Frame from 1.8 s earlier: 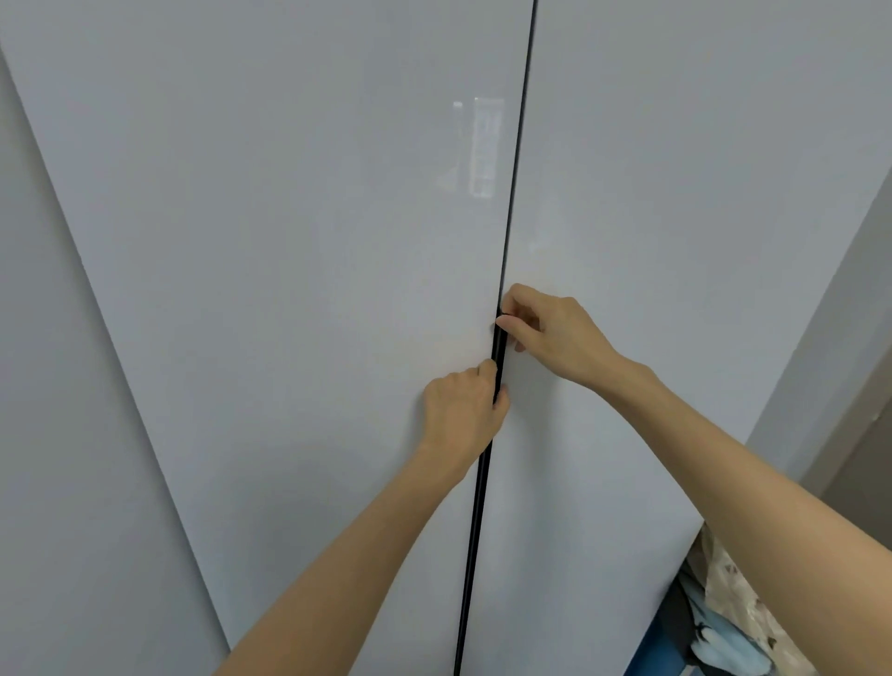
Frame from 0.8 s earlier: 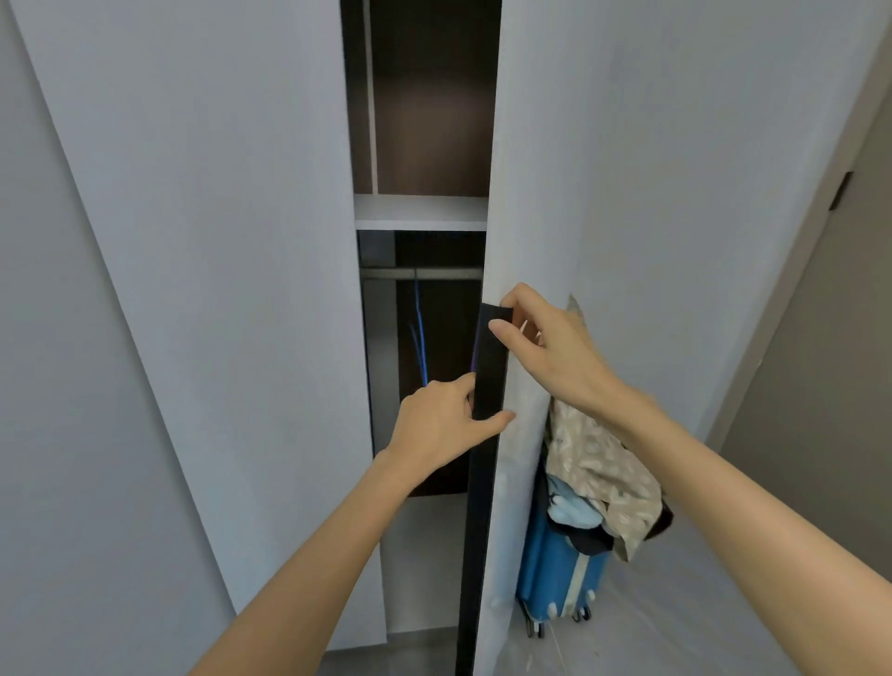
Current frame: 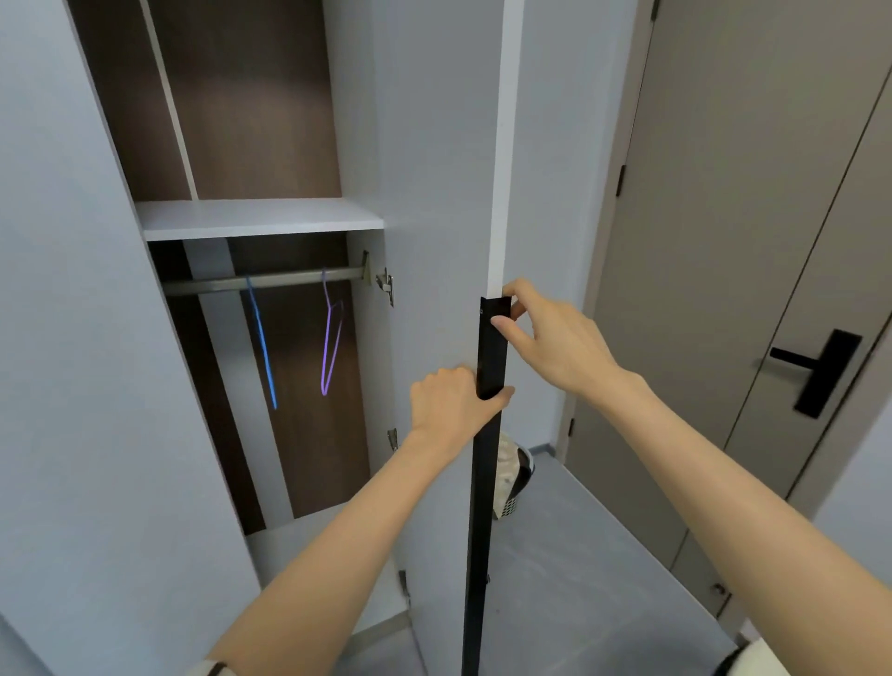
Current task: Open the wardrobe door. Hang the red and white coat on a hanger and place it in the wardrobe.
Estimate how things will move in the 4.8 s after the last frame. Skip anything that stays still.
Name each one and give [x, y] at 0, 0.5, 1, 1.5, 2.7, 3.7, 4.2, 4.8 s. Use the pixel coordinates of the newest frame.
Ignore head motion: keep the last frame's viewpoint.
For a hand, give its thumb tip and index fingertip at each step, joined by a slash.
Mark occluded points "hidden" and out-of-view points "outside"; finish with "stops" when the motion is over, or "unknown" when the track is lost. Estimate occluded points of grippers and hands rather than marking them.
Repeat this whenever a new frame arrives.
white wardrobe door with black handle: [439, 307] [450, 291] stops
plain white wardrobe door: [84, 348] [84, 348] [84, 348] [12, 314] outside outside outside outside
left hand: [510, 381]/[471, 395] [340, 414]/[328, 390] [156, 338]/[67, 292] [181, 307]/[88, 254] outside outside outside [363, 621]/[379, 560]
right hand: [496, 314]/[504, 305] [366, 325]/[361, 313] [167, 297]/[168, 274] [115, 215]/[124, 203] outside outside outside [486, 658]/[465, 626]

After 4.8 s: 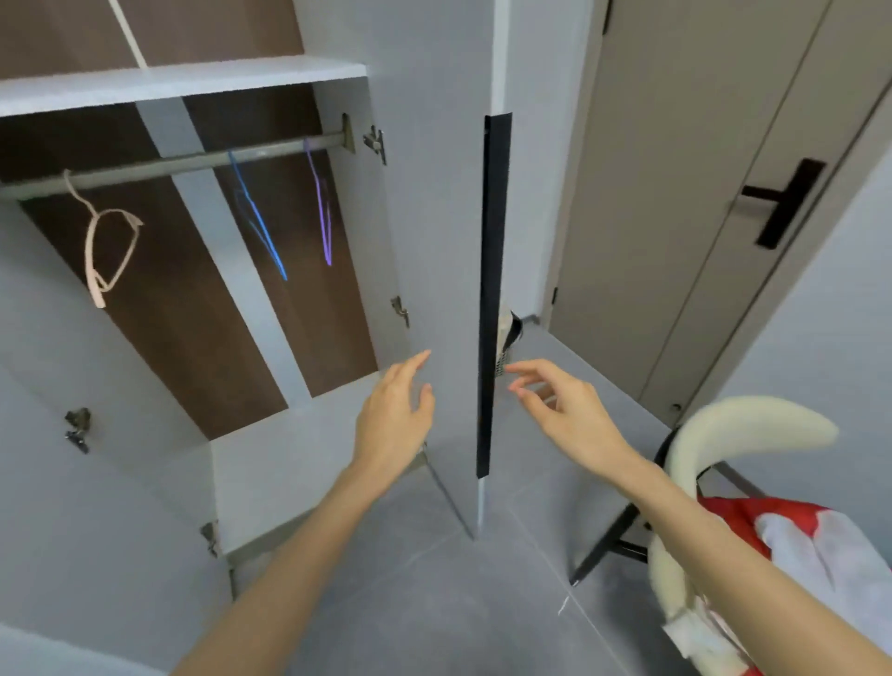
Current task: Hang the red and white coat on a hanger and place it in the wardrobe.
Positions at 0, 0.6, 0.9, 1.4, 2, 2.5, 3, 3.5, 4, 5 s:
red and white coat: [815, 557] [815, 557] [815, 557] [815, 557] [848, 602] outside outside outside outside [414, 571]
left hand: [423, 385]/[427, 348] [749, 479]/[758, 451] [798, 520]/[806, 500] [788, 563]/[787, 547] [774, 600]/[759, 593] [872, 505]/[861, 498] outside [880, 503]/[842, 499] outside [375, 469]/[335, 453]
right hand: [518, 389]/[502, 372] [882, 558]/[860, 531] outside outside [829, 634]/[845, 615] [857, 635]/[853, 597] [863, 617]/[857, 616] outside outside [470, 440]/[485, 447]

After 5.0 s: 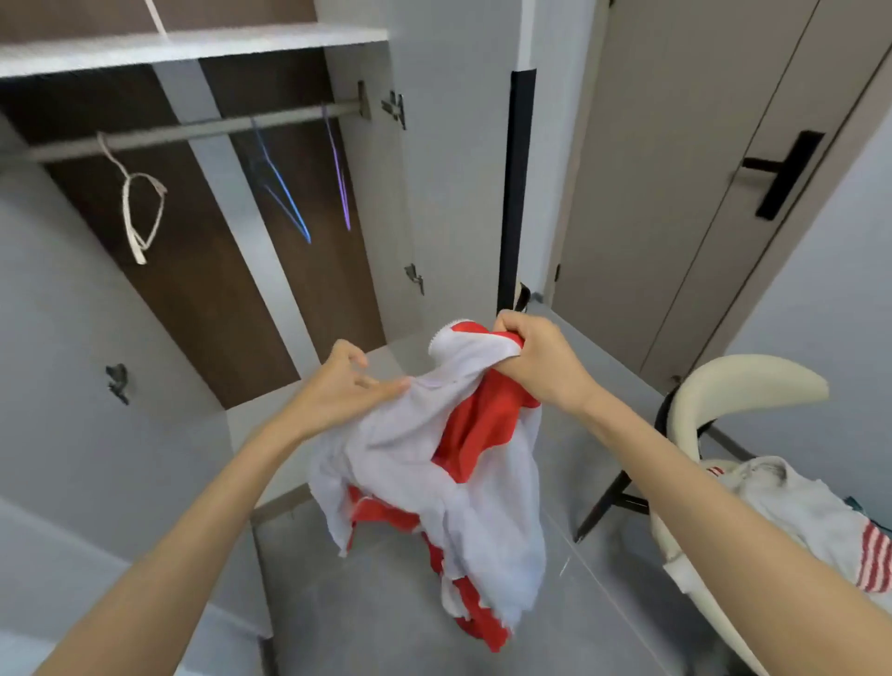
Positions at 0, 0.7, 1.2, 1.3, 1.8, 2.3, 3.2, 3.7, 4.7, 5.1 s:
red and white coat: [446, 467] [280, 449] [263, 456] [266, 438] [305, 385] [290, 367] [197, 278] [198, 256] [233, 301] [240, 331]
blue hanger: [282, 191] [282, 191] [282, 191] [282, 191] [282, 191] [282, 191] [282, 191] [282, 191] [313, 222] [319, 264]
left hand: [411, 379]/[372, 373] [262, 319]/[264, 336] [143, 317]/[134, 331] [203, 343]/[148, 310] [168, 288]/[183, 279] [97, 306]/[97, 312] [124, 209]/[139, 222] [168, 188]/[177, 202] [201, 229]/[209, 243] [242, 235]/[247, 249]
right hand: [494, 354]/[510, 353] [342, 394]/[320, 342] [323, 339]/[312, 333] [309, 306]/[296, 299] [341, 327]/[339, 324] [329, 258]/[333, 259] [255, 228]/[246, 223] [255, 161]/[266, 144] [300, 178]/[298, 195] [302, 221]/[301, 237]

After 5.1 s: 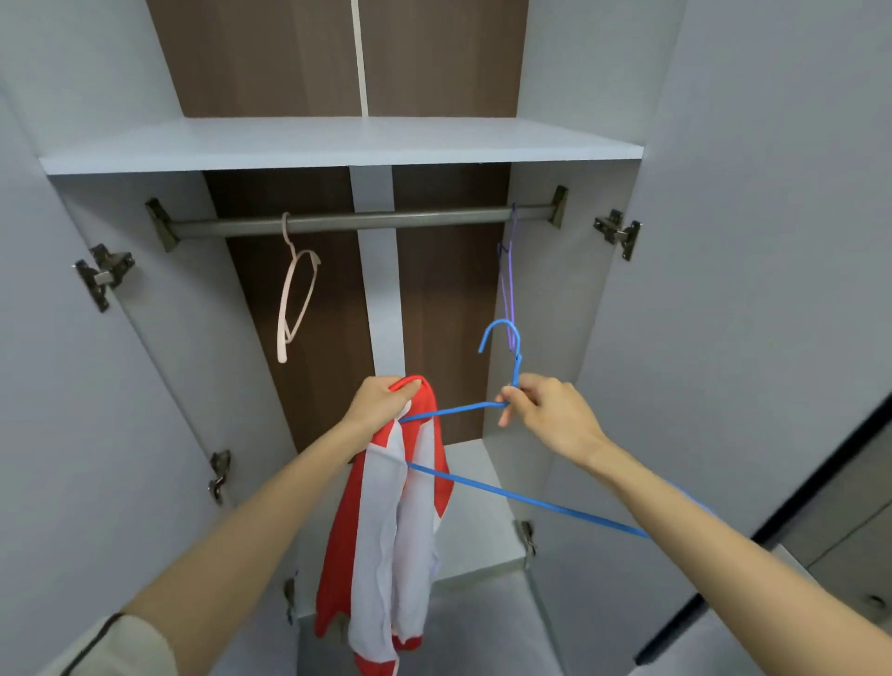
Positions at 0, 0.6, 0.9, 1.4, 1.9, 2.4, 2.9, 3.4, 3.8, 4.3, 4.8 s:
red and white coat: [390, 516] outside outside outside outside outside outside outside outside hidden hidden
blue hanger: [509, 439] [582, 578] [535, 559] [509, 592] [314, 579] [428, 517] [507, 505] [669, 615] outside hidden hidden
left hand: [418, 377]/[415, 389] [504, 550]/[506, 482] [428, 537]/[416, 499] [306, 570]/[306, 484] [123, 590]/[153, 518] [329, 540]/[329, 518] [425, 546]/[409, 552] [623, 630]/[608, 584] outside unknown
right hand: [507, 385]/[500, 406] [596, 488]/[584, 542] [623, 520]/[624, 543] outside/[400, 612] [522, 536]/[514, 540] [535, 512]/[552, 517] [595, 531]/[597, 469] outside outside unknown

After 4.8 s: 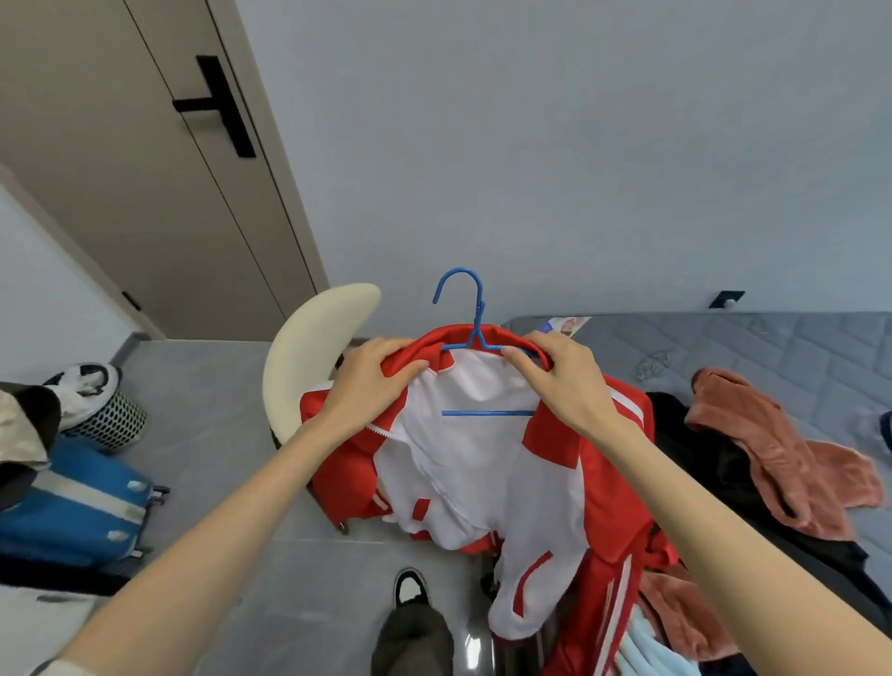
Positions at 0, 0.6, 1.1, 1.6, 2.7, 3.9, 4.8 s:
red and white coat: [481, 467] [459, 358] [461, 390] [467, 414] [459, 409] stops
blue hanger: [478, 369] [477, 318] [483, 352] [473, 356] stops
left hand: [425, 360]/[423, 344] [439, 280]/[442, 275] [444, 342]/[442, 324] [463, 421]/[456, 425] [434, 391]/[427, 371] [418, 465]/[421, 467] [421, 454]/[412, 446]
right hand: [507, 347]/[509, 354] [488, 277]/[491, 283] [490, 342]/[496, 328] [494, 431]/[486, 426] [502, 399]/[486, 393] [476, 450]/[470, 438] [477, 419]/[493, 434]

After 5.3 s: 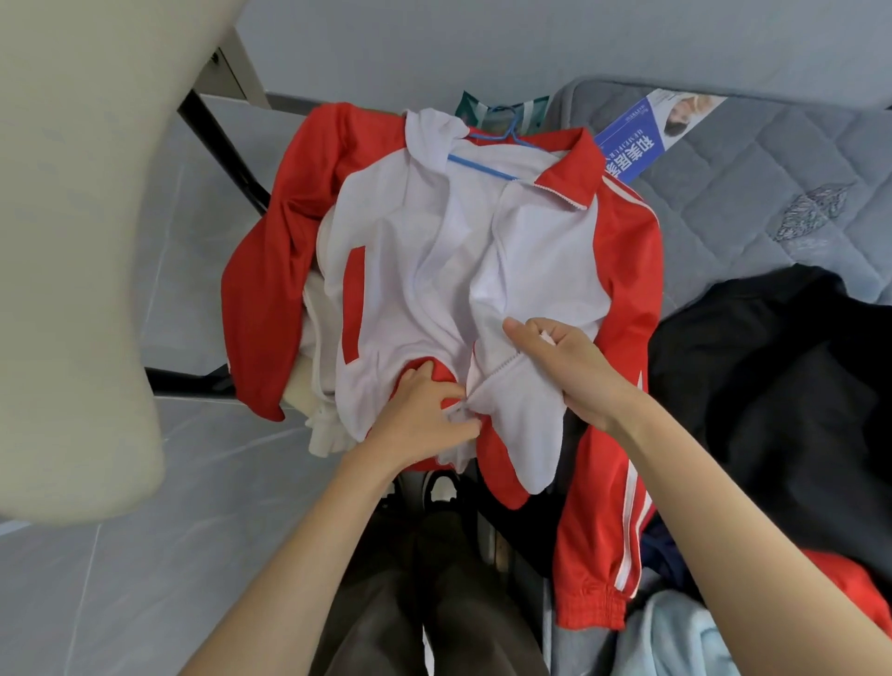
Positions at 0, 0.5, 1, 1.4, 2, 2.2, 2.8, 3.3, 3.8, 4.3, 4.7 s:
red and white coat: [467, 293] [466, 293] [461, 311] [463, 315] [460, 307] stops
left hand: [478, 419]/[449, 426] [462, 408]/[457, 427] [477, 438]/[468, 446] [481, 432]/[470, 453] [441, 434]/[437, 410] [445, 431]/[441, 406] [446, 424]/[441, 403] [441, 447]/[445, 442] [435, 466]/[439, 455] [420, 475]/[422, 463] [417, 477]/[419, 466]
right hand: [500, 319]/[537, 352] [525, 370]/[543, 377] [460, 468]/[426, 485] [436, 492]/[432, 490] [455, 470]/[449, 483] [447, 458]/[445, 480] [450, 452]/[445, 470] [451, 470]/[451, 477] [427, 497]/[427, 498] [427, 498]/[437, 485] [448, 475]/[440, 478]

